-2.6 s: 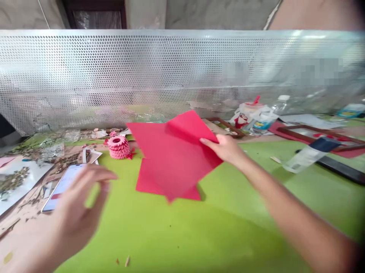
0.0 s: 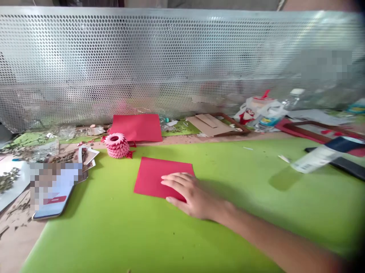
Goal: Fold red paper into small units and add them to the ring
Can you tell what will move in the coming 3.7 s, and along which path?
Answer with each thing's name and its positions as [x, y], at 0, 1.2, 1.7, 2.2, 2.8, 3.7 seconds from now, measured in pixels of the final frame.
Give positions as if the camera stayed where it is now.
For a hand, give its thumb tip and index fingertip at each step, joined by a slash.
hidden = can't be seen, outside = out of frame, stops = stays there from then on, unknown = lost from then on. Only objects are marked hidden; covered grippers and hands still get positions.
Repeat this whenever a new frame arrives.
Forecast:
red paper sheet: [163, 178] [163, 178] [160, 171] [146, 169] [151, 163] [147, 164]
right hand: [168, 199]/[160, 185] [166, 195]/[160, 178] [168, 184]/[165, 183] [150, 180]/[152, 181] [163, 169]/[162, 170] [162, 168]/[158, 161]

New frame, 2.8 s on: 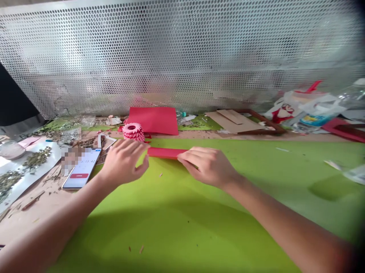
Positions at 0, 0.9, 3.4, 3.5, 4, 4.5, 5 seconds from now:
red paper sheet: [168, 153] [164, 154] [171, 148] [172, 150] [176, 166] [169, 153] [167, 183]
left hand: [147, 155]/[149, 148] [148, 157]/[149, 160] [57, 242]/[68, 223] unknown
right hand: [181, 160]/[179, 162] [180, 159]/[175, 152] [192, 150]/[184, 147] [192, 148]/[184, 145] [189, 144]/[184, 149] [186, 143]/[180, 143] [161, 184]/[157, 161]

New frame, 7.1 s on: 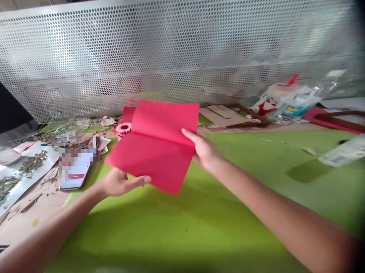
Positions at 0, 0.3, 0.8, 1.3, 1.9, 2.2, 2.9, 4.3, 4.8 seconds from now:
red paper sheet: [160, 144] [168, 139] [162, 148] [163, 151] [162, 164] [169, 179] [168, 154] [162, 156] [155, 158]
left hand: [149, 178]/[144, 182] [119, 136]/[130, 133] [130, 145]/[126, 144] [136, 156]/[134, 145] [135, 152]/[134, 149] [142, 156]/[142, 155] [151, 158]/[152, 158] [153, 162]/[157, 153] [149, 161]/[153, 161]
right hand: [180, 129]/[174, 128] [188, 123]/[183, 123] [181, 131]/[174, 129] [180, 133]/[174, 134] [182, 131]/[184, 125] [163, 153]/[160, 145] [161, 156]/[162, 158] [170, 158]/[169, 160] [162, 163]/[160, 161]

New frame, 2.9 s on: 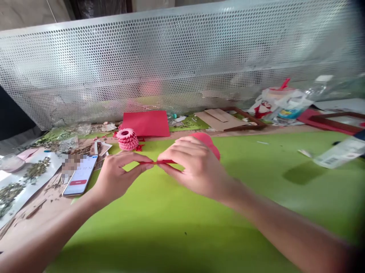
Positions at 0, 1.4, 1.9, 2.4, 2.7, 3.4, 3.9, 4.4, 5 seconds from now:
red paper sheet: [165, 160] [161, 162] [154, 164] [155, 166] [158, 154] [162, 151] [155, 163] [151, 157] [154, 156]
left hand: [150, 164]/[151, 164] [152, 168]/[155, 158] [148, 166]/[152, 166] [149, 168]/[152, 170] [111, 142]/[115, 143] [114, 144]/[118, 146] [149, 164]/[152, 167] [134, 156]/[139, 159] [150, 177]/[147, 152]
right hand: [159, 163]/[160, 164] [168, 164]/[167, 166] [161, 168]/[159, 166] [162, 168]/[160, 168] [179, 148]/[176, 152] [181, 145]/[177, 148] [165, 164]/[164, 164] [185, 145]/[182, 148] [173, 144]/[182, 153]

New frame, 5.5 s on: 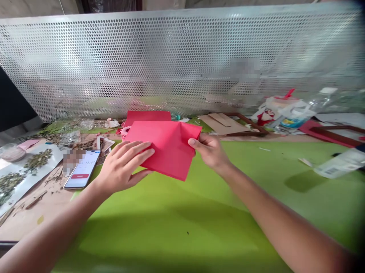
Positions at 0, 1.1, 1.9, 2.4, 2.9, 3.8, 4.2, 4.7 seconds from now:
red paper sheet: [164, 148] [161, 158] [170, 201] [171, 195] [169, 195] [170, 182] [168, 178] [184, 177]
left hand: [149, 169]/[155, 151] [134, 151]/[146, 141] [154, 192]/[152, 173] [160, 176]/[164, 165] [161, 175]/[163, 162] [163, 186]/[163, 167] [164, 182]/[162, 164] [158, 183]/[157, 165]
right hand: [188, 139]/[189, 148] [174, 154]/[171, 152] [193, 230]/[182, 205] [172, 174]/[163, 164] [170, 173]/[162, 162] [174, 167]/[167, 160] [169, 179]/[166, 163] [169, 178]/[168, 163]

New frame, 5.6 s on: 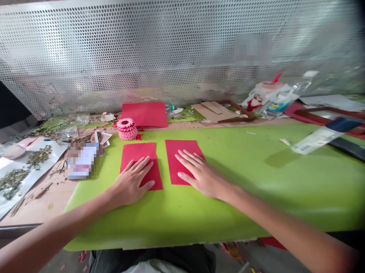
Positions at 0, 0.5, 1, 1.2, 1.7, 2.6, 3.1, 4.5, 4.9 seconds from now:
red paper sheet: [185, 161] [193, 146] [202, 129] [206, 121] [176, 146] [160, 161] [152, 159] [160, 161] [159, 160]
red paper half sheet: [141, 165] [160, 163] [175, 146] [175, 158] [169, 142] stops
left hand: [154, 182]/[153, 162] [170, 184]/[167, 167] [178, 161]/[180, 154] [169, 168]/[173, 162] [142, 152]/[139, 134] [150, 163]/[141, 138] [145, 154]/[141, 142] [143, 152]/[145, 151] [142, 151]/[143, 152]

